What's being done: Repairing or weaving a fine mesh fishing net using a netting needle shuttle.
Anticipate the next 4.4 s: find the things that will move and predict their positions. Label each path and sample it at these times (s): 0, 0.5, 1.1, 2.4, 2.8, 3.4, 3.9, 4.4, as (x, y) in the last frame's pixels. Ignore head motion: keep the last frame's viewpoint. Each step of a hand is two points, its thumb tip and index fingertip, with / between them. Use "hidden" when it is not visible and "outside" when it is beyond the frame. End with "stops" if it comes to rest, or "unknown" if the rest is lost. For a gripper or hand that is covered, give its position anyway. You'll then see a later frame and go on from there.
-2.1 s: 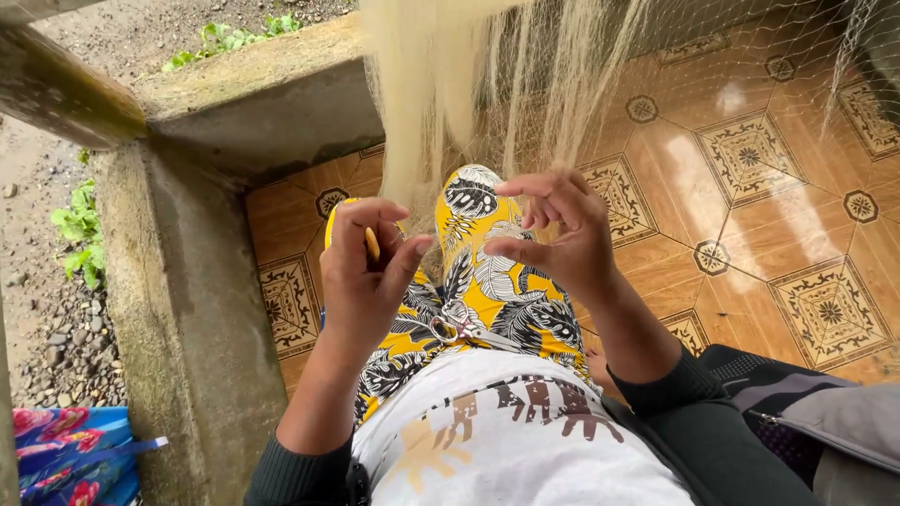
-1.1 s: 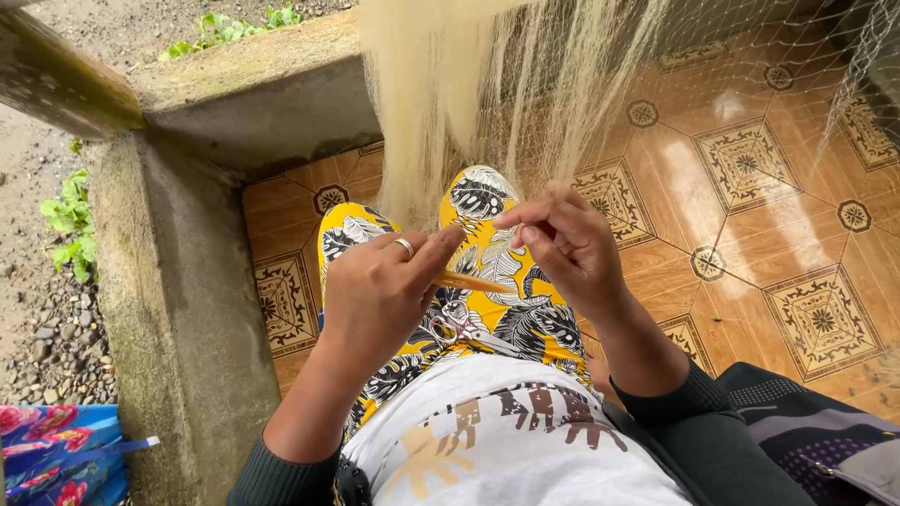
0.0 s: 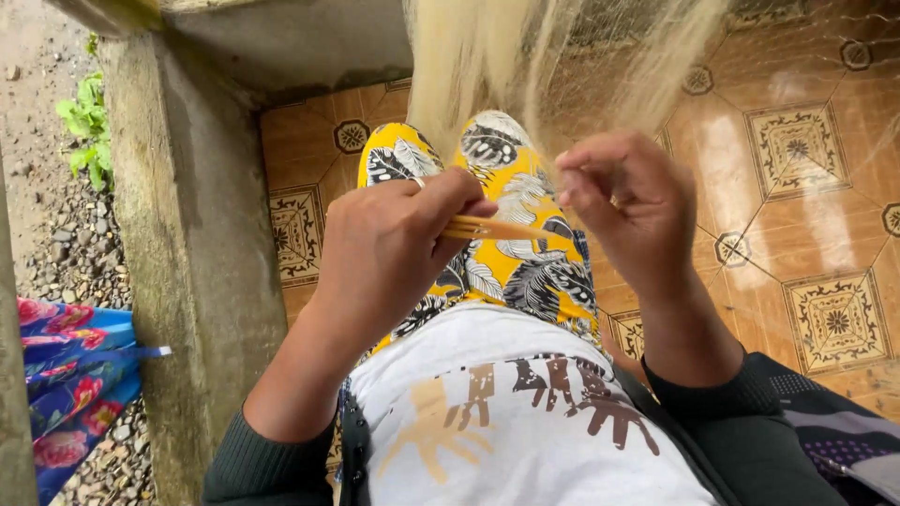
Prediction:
orange netting needle shuttle: (464, 226) (444, 181) (474, 186) (473, 178) (470, 174) (455, 175) (461, 188) (467, 187)
small metal scissors: hidden hidden hidden hidden hidden (542, 256) (593, 176) hidden
cream fine mesh fishing net: (541, 59) (523, 71) (520, 63) (494, 105) (484, 119) (486, 124) (513, 104) (525, 96)
left hand: (488, 212)/(464, 213) (460, 173)/(457, 165) (483, 179)/(489, 172) (469, 181)/(476, 165) (469, 178)/(469, 166) (460, 178)/(458, 167) (472, 185)/(474, 173) (483, 182)/(482, 173)
right hand: (567, 174)/(564, 168) (586, 228)/(602, 221) (464, 256)/(451, 246) (472, 269)/(462, 250) (493, 250)/(470, 247) (623, 266)/(572, 257) (634, 153)/(613, 151) (517, 248)/(502, 256)

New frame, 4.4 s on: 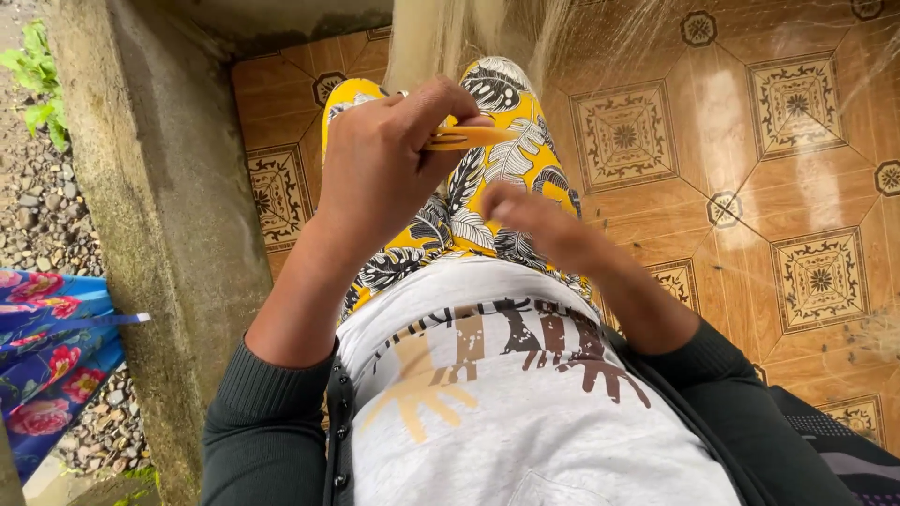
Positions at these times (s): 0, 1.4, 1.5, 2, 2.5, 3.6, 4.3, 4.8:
orange netting needle shuttle: (447, 138) (290, 156) (289, 142) (353, 155) (287, 102) (323, 71) (371, 66) (379, 84)
cream fine mesh fishing net: (513, 28) outside outside outside outside outside outside outside
left hand: (465, 132)/(464, 121) (371, 146)/(386, 152) (360, 120)/(377, 130) (409, 145)/(408, 99) (349, 64)/(351, 36) (399, 61)/(389, 79) (442, 56)/(436, 79) (457, 75)/(453, 94)
right hand: (504, 208)/(488, 216) (614, 174)/(626, 161) (638, 168)/(656, 148) (645, 162)/(639, 158) (684, 97)/(694, 93) (656, 43)/(656, 32) (613, 109)/(580, 129) (617, 104)/(599, 118)

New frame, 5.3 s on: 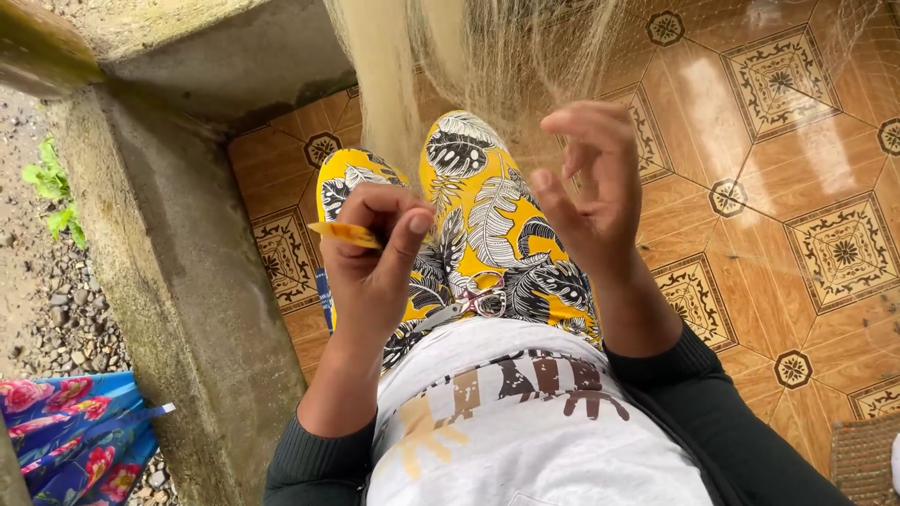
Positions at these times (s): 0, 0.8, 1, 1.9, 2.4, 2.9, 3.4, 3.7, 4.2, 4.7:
orange netting needle shuttle: (352, 235) (360, 216) (332, 207) (372, 204) (358, 164) (369, 187) (340, 239) (443, 289) (518, 361) (418, 352)
cream fine mesh fishing net: (492, 59) (500, 69) (500, 69) (495, 84) (496, 79) (497, 78) (504, 75) (508, 66) (509, 75) (494, 81)
left hand: (426, 207)/(424, 213) (429, 214)/(430, 219) (402, 203)/(403, 213) (430, 195)/(429, 205) (417, 154)/(421, 164) (438, 177)/(442, 186) (416, 193)/(377, 161) (482, 298)/(464, 233) (544, 323)/(546, 316) (450, 281)/(456, 261)
right hand: (543, 169)/(544, 124) (569, 160)/(586, 151) (610, 150)/(622, 154) (623, 143)/(635, 129) (564, 163)/(539, 186) (498, 173)/(516, 180) (482, 214)/(508, 187) (484, 202)/(517, 178) (471, 206)/(509, 186) (451, 237)/(479, 208)

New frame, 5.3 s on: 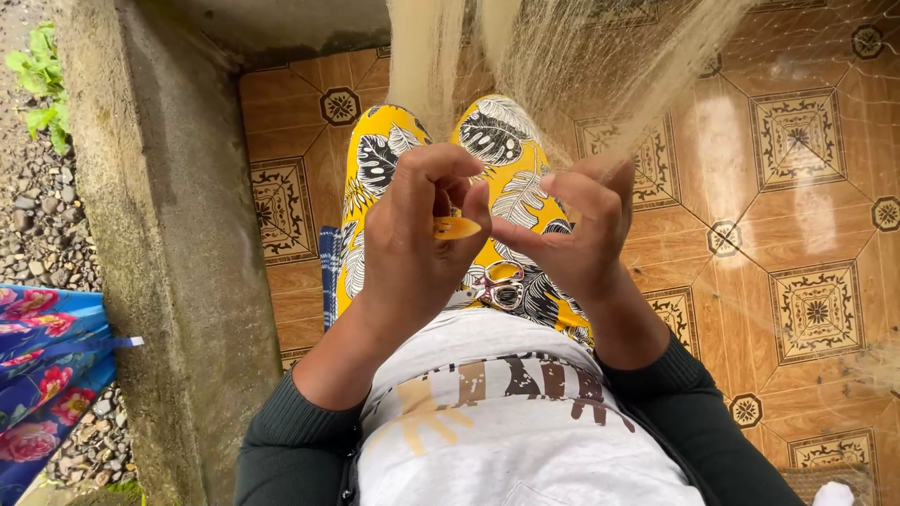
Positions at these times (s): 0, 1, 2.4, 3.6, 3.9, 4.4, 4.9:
orange netting needle shuttle: (450, 228) (441, 167) (535, 251) (496, 170) (461, 149) (469, 164) (503, 257)
cream fine mesh fishing net: (562, 59) (570, 73) (603, 73) (594, 72) (589, 79) (586, 78) (596, 74)
left hand: (483, 189)/(468, 173) (486, 150)/(476, 133) (550, 186)/(553, 193) (566, 177)/(528, 148) (536, 152)/(522, 161) (539, 163)/(520, 170) (567, 241)/(539, 185)
right hand: (484, 213)/(558, 183) (473, 214)/(544, 140) (531, 244)/(577, 158) (498, 242)/(567, 160) (511, 254)/(572, 158) (510, 253)/(572, 152) (531, 242)/(571, 155)

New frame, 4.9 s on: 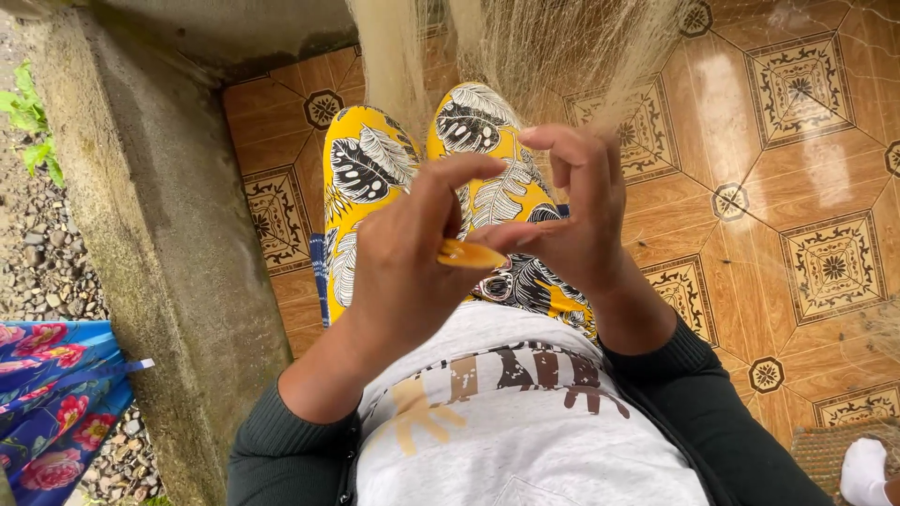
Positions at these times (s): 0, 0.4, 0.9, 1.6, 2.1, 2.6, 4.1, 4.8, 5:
orange netting needle shuttle: (464, 254) (495, 307) (473, 267) (440, 205) (571, 279) (587, 204) (623, 223) (620, 200) (614, 200)
cream fine mesh fishing net: (537, 53) (541, 54) (540, 53) (533, 49) (531, 50) (533, 26) (554, 48) (539, 56) (538, 57)
left hand: (529, 231)/(492, 177) (526, 252)/(498, 204) (555, 351)/(532, 204) (500, 238)/(456, 198) (517, 278)/(549, 253) (568, 232)/(552, 212) (484, 137)/(478, 135) (407, 113)/(396, 110) (369, 116)/(383, 101)
right hand: (495, 235)/(528, 141) (493, 242)/(529, 139) (475, 198)/(520, 129) (458, 225)/(515, 139) (494, 190)/(554, 120) (586, 224)/(568, 185) (619, 232)/(612, 228) (617, 209)/(609, 205) (612, 209)/(603, 206)

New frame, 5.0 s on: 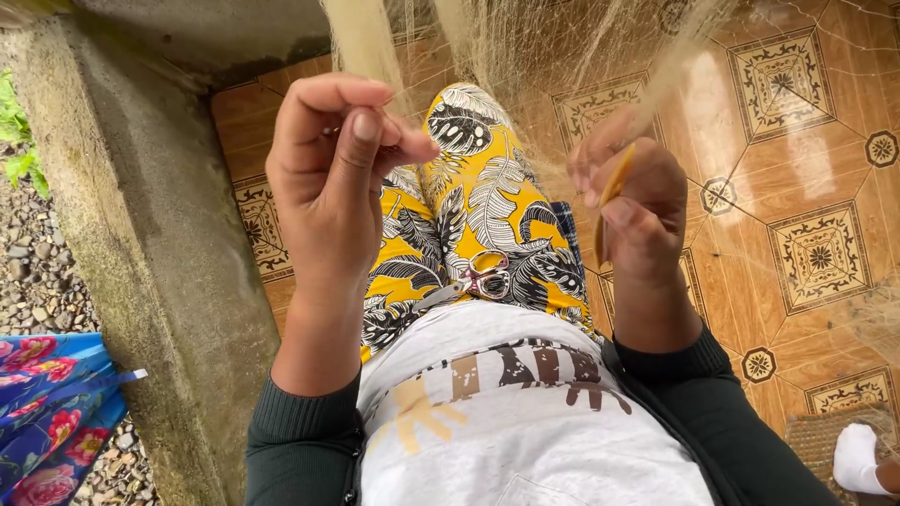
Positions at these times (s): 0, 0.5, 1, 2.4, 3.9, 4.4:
orange netting needle shuttle: (609, 194) (587, 189) (577, 191) (598, 191) (556, 176) (546, 170)
left hand: (366, 115)/(379, 100) (472, 149)/(448, 101) (443, 117)/(410, 114) (452, 232)/(460, 225) (493, 228)/(490, 228) (495, 232)/(490, 222)
right hand: (607, 203)/(598, 201) (585, 202)/(577, 198) (574, 194)/(573, 199) (602, 199)/(588, 202) (566, 191)/(578, 198) (560, 189)/(573, 191)

